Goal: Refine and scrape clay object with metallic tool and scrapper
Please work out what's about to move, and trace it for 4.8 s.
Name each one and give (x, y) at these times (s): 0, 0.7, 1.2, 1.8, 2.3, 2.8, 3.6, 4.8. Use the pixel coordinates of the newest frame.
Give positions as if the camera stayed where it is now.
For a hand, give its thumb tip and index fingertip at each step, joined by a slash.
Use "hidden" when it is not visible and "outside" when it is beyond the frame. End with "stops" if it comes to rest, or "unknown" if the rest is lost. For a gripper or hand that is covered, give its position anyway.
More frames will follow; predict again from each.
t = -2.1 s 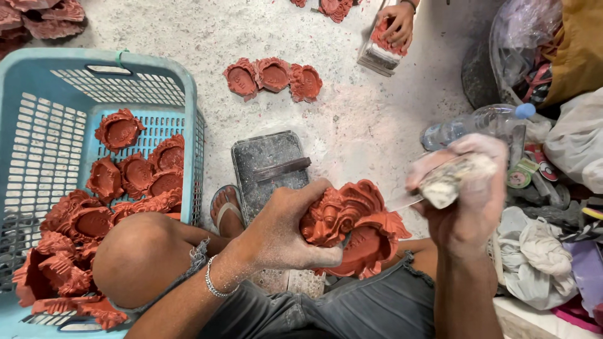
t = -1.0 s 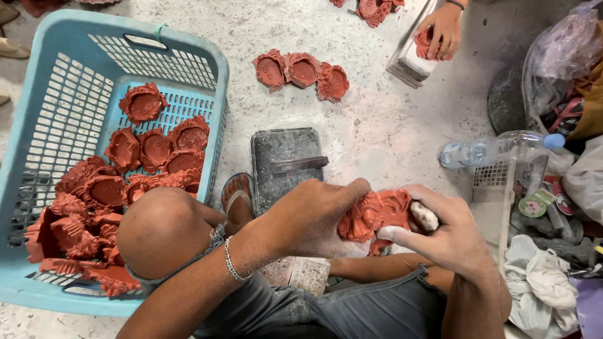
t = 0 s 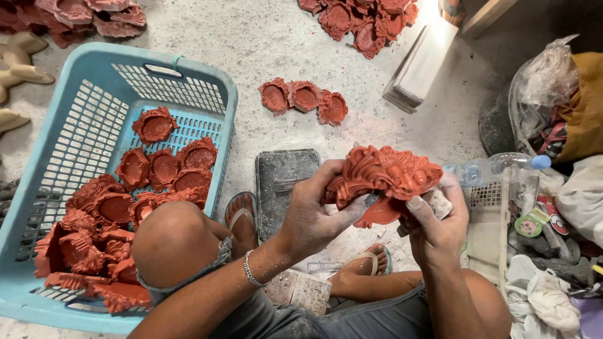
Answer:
red clay ornament with carved face: (384, 182) (367, 214) (382, 239) (375, 241) (376, 237) (370, 224) (374, 227) (364, 226)
small knife with thick whitish wrapped handle: (434, 204) (464, 195) (493, 195) (470, 199) (475, 193) (457, 190) (463, 204) (409, 200)
left hand: (364, 204)/(359, 177) (363, 213)/(360, 191) (378, 237)/(378, 220) (373, 240)/(371, 221) (374, 237)/(369, 219) (363, 224)/(361, 208) (356, 223)/(357, 214) (341, 220)/(350, 212)
right hand: (407, 197)/(420, 184) (466, 194)/(462, 163) (520, 202)/(520, 144) (490, 200)/(497, 155) (491, 196)/(497, 160) (476, 194)/(470, 163) (471, 213)/(484, 177) (418, 221)/(434, 177)

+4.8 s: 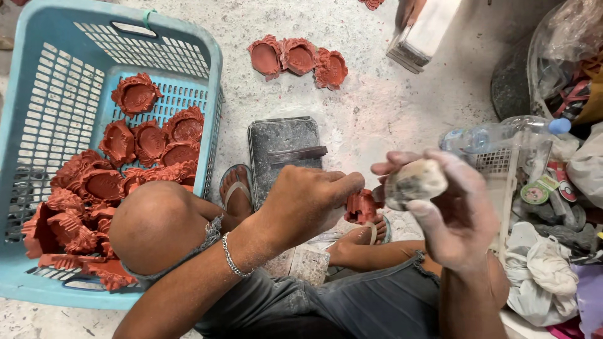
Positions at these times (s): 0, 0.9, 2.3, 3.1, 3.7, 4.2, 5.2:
red clay ornament with carved face: (361, 206) (362, 201) (390, 151) (367, 155) (297, 131) (225, 102) (259, 107)
small knife with thick whitish wrapped handle: (413, 184) (421, 184) (445, 163) (419, 204) (362, 155) hidden hidden
left hand: (336, 199)/(346, 192) (331, 192)/(341, 189) (375, 192)/(368, 165) (346, 169)/(337, 102) (237, 120)/(284, 78) (259, 144)/(121, 103) (198, 78)/(225, 68)
right hand: (423, 207)/(445, 156) (433, 210)/(461, 169) (425, 169)/(423, 168) (378, 181)/(407, 182) (370, 143)/(362, 146) (291, 168)/(294, 155) (295, 189)/(294, 176)

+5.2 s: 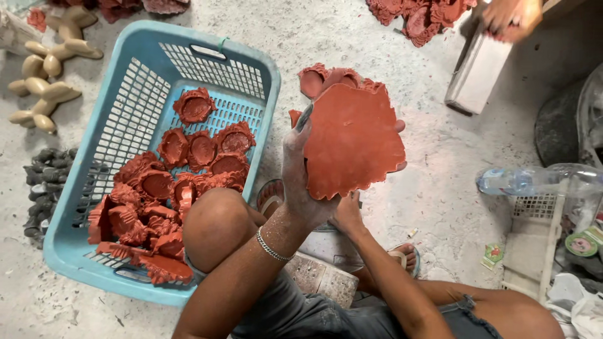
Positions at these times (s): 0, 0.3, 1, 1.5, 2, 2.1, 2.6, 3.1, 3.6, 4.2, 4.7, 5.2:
red clay ornament with carved face: (352, 139) (353, 142) (359, 146) (367, 148) (345, 134) (347, 131) (357, 131) (367, 131) (369, 130) (376, 136) (373, 142) (379, 142)
flat dark metal file: hidden hidden (449, 235) (406, 206) (391, 174) (397, 164) (417, 158) (411, 181) (409, 183) (426, 162) (455, 167) (431, 196)
left hand: (309, 111)/(326, 103) (310, 114)/(328, 114) (332, 127)/(349, 82) (326, 149)/(351, 127) (356, 162)/(340, 137) (348, 143)/(352, 130) (358, 134)/(353, 114) (353, 148)/(334, 118) (343, 146)/(351, 130) (380, 150)/(350, 125) (386, 170)/(320, 133) (388, 169)/(339, 138)
right hand: (333, 209)/(333, 196) (329, 214)/(332, 208) (465, 227)/(436, 252) (394, 226)/(396, 186) (377, 208)/(377, 170) (378, 208)/(373, 172) (406, 174)/(403, 143) (417, 185)/(404, 193) (416, 185)/(420, 208) (405, 194)/(404, 201) (430, 188)/(423, 159) (440, 200)/(433, 196)

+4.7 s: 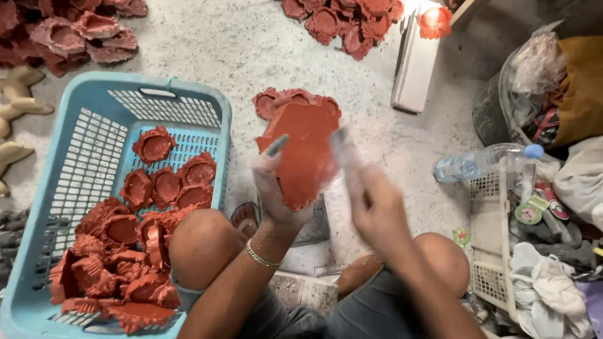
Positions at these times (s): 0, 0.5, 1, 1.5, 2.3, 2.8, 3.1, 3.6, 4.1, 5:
red clay ornament with carved face: (300, 153) (301, 153) (297, 147) (300, 151) (314, 160) (310, 155) (300, 151) (303, 150) stops
flat dark metal file: (348, 165) (336, 192) (326, 215) (336, 197) (361, 163) (355, 172) (335, 208) (346, 202) (347, 179) (328, 221)
left hand: (314, 177)/(253, 153) (315, 176)/(266, 155) (322, 169)/(270, 132) (281, 170)/(286, 151) (301, 163)/(313, 144) (292, 147)/(302, 132) (283, 142)/(295, 131) (309, 156)/(276, 144) (294, 158)/(279, 143) (309, 179)/(268, 154)
right hand: (349, 186)/(337, 161) (359, 195)/(355, 193) (333, 218)/(327, 181) (340, 203)/(335, 170) (354, 194)/(345, 180) (356, 187)/(348, 176) (350, 212)/(349, 217) (349, 209)/(335, 187) (342, 208)/(344, 218) (332, 233)/(327, 223)

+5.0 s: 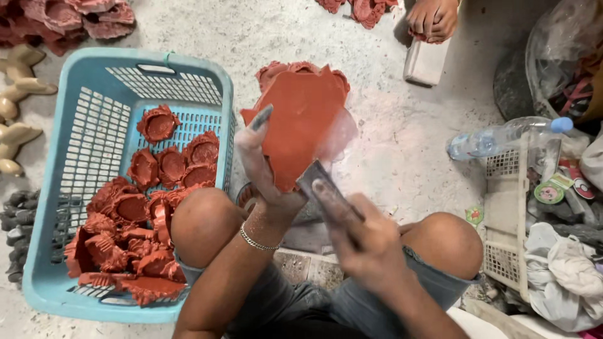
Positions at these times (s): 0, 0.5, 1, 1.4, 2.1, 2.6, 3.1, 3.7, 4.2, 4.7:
red clay ornament with carved face: (301, 127) (302, 131) (313, 139) (301, 131) (302, 135) (306, 139) (321, 142) (305, 142) (313, 135) (319, 138)
flat dark metal file: (332, 199) (349, 173) (371, 145) (341, 194) (338, 198) (353, 172) (371, 154) (336, 204) (356, 190) (359, 183)
left hand: (307, 154)/(263, 127) (326, 164)/(275, 136) (273, 149)/(283, 127) (269, 151)/(263, 122) (288, 146)/(294, 120) (334, 161)/(275, 136) (292, 146)/(306, 123) (303, 148)/(298, 124) (323, 157)/(284, 132) (317, 153)/(300, 133)
right hand: (336, 212)/(330, 201) (341, 204)/(328, 171) (361, 192)/(360, 205) (348, 197)/(330, 189) (342, 199)/(327, 183) (347, 210)/(340, 209) (361, 192)/(370, 217) (348, 213)/(347, 221) (355, 201)/(342, 192) (356, 195)/(352, 161)

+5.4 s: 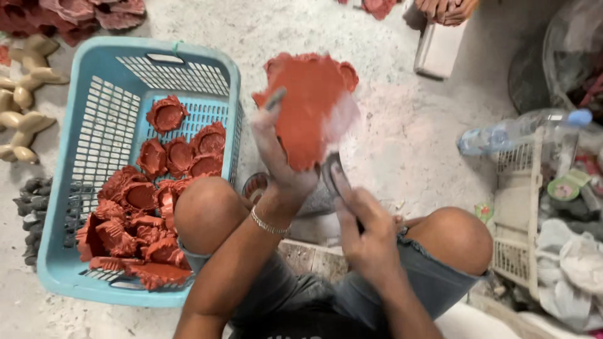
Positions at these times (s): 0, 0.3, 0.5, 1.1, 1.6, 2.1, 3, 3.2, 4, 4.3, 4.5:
red clay ornament with carved face: (309, 113) (293, 122) (319, 130) (330, 133) (333, 135) (346, 117) (322, 121) (327, 124) (331, 123) (318, 115) (315, 113)
flat dark metal file: (341, 190) (401, 168) (414, 146) (401, 148) (410, 144) (394, 159) (352, 161) (355, 155) (365, 145) (327, 190) (330, 185)
left hand: (289, 134)/(279, 107) (262, 108)/(267, 66) (270, 116)/(295, 83) (279, 100)/(314, 79) (289, 104)/(322, 88) (258, 138)/(338, 81) (294, 124)/(318, 80) (286, 117)/(328, 92) (275, 118)/(305, 103) (293, 125)/(287, 95) (293, 123)/(277, 94)
right hand: (336, 210)/(333, 174) (381, 180)/(391, 144) (401, 153)/(400, 121) (370, 165)/(390, 127) (389, 152)/(397, 120) (379, 153)/(373, 147) (357, 170)/(358, 141) (362, 166)/(362, 136) (366, 159)/(357, 130) (337, 202)/(322, 165) (338, 200)/(323, 165)

